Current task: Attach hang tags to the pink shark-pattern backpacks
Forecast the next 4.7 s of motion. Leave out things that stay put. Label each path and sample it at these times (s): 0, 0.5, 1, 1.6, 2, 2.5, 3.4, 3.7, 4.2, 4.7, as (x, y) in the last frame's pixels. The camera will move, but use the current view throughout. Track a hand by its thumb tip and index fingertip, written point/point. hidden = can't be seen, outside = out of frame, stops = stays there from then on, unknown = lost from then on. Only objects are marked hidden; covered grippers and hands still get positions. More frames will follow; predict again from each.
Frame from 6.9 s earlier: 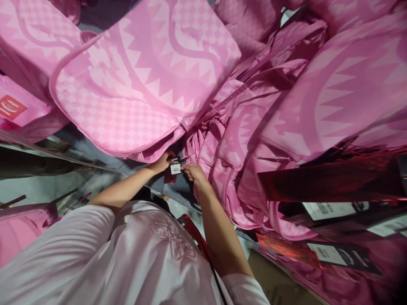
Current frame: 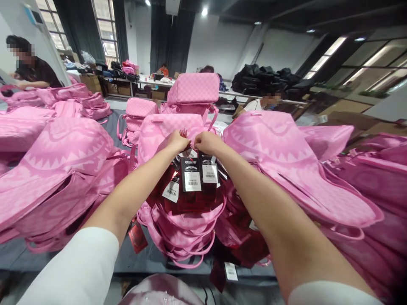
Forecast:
black and red hang tag: hidden hidden (192, 288) (135, 303) (144, 278) (156, 272) (141, 279) (145, 283) (153, 281) (156, 277)
right hand: (198, 145)/(195, 146) (203, 149)/(207, 151) (197, 269)/(197, 264) (138, 283)/(141, 291) (162, 272)/(161, 260) (167, 270)/(164, 270) unknown

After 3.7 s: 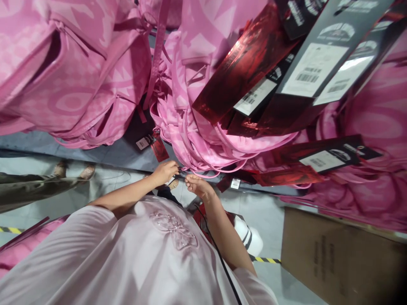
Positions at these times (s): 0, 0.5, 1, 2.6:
black and red hang tag: (172, 181) (179, 181) (180, 179) hidden
left hand: (179, 172)/(178, 173) (185, 175)/(186, 175) (183, 174)/(185, 177) (181, 176)/(182, 177)

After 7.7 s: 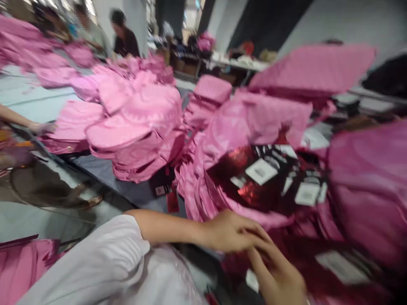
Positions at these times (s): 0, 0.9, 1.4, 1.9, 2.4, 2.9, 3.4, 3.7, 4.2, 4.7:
black and red hang tag: (252, 281) (182, 229) (196, 231) (198, 245) (194, 242) (200, 247) hidden hidden hidden hidden
left hand: (264, 240)/(269, 240) (187, 220)/(191, 220) (202, 227)/(206, 229) (198, 232)/(206, 220) (202, 237)/(206, 239) (212, 238)/(213, 235) (204, 234)/(205, 238) (204, 234)/(202, 236) (202, 234)/(201, 237) (200, 231)/(200, 234)
right hand: (247, 236)/(247, 236) (205, 231)/(205, 222) (211, 234)/(208, 229) (209, 242)/(213, 250) (217, 239)/(217, 242) (215, 233)/(215, 235) (211, 229)/(208, 233) (209, 230)/(207, 233) stops

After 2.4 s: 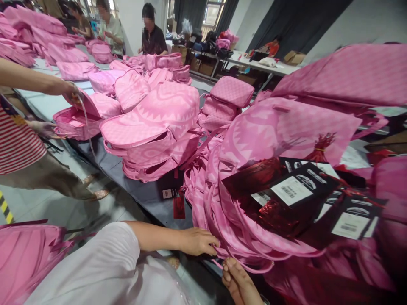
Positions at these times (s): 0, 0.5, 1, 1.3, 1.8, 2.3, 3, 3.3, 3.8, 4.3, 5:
black and red hang tag: (202, 258) (207, 267) hidden hidden hidden hidden (205, 250) (204, 252) (196, 252) (204, 249) (196, 245)
left hand: (210, 253)/(215, 256) (221, 257)/(222, 254) (213, 250)/(213, 256) (213, 251)/(210, 252) (210, 250)/(209, 252) (208, 246)/(208, 249) (211, 244)/(212, 248) (210, 243)/(210, 247) (211, 244)/(211, 248) (211, 245)/(212, 248) (230, 220)/(222, 223)
right hand: (228, 261)/(228, 262) (226, 253)/(225, 254) (221, 247)/(218, 250) (219, 248)/(216, 250) (217, 248)/(214, 251) (217, 246)/(215, 247) (218, 244)/(216, 246) (219, 244)/(216, 247) (220, 244)/(217, 247) (221, 244)/(219, 248) (289, 275)/(292, 284)

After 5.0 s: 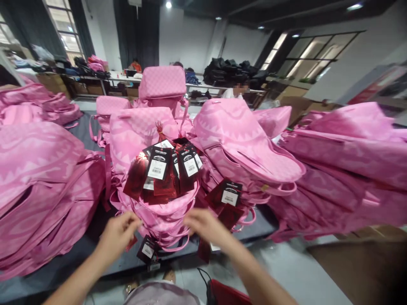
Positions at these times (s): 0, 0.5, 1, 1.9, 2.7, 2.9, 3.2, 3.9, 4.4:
black and red hang tag: hidden hidden (225, 218) hidden (108, 223) (117, 229) (131, 238) (112, 239) (122, 235)
right hand: (181, 222)/(185, 226) (173, 136)/(170, 138) (230, 191)/(225, 184) (160, 223)/(158, 216) (163, 218)/(163, 217) (163, 218)/(163, 216) (172, 222)/(171, 225) (149, 224)/(154, 224) (150, 219)/(157, 220)

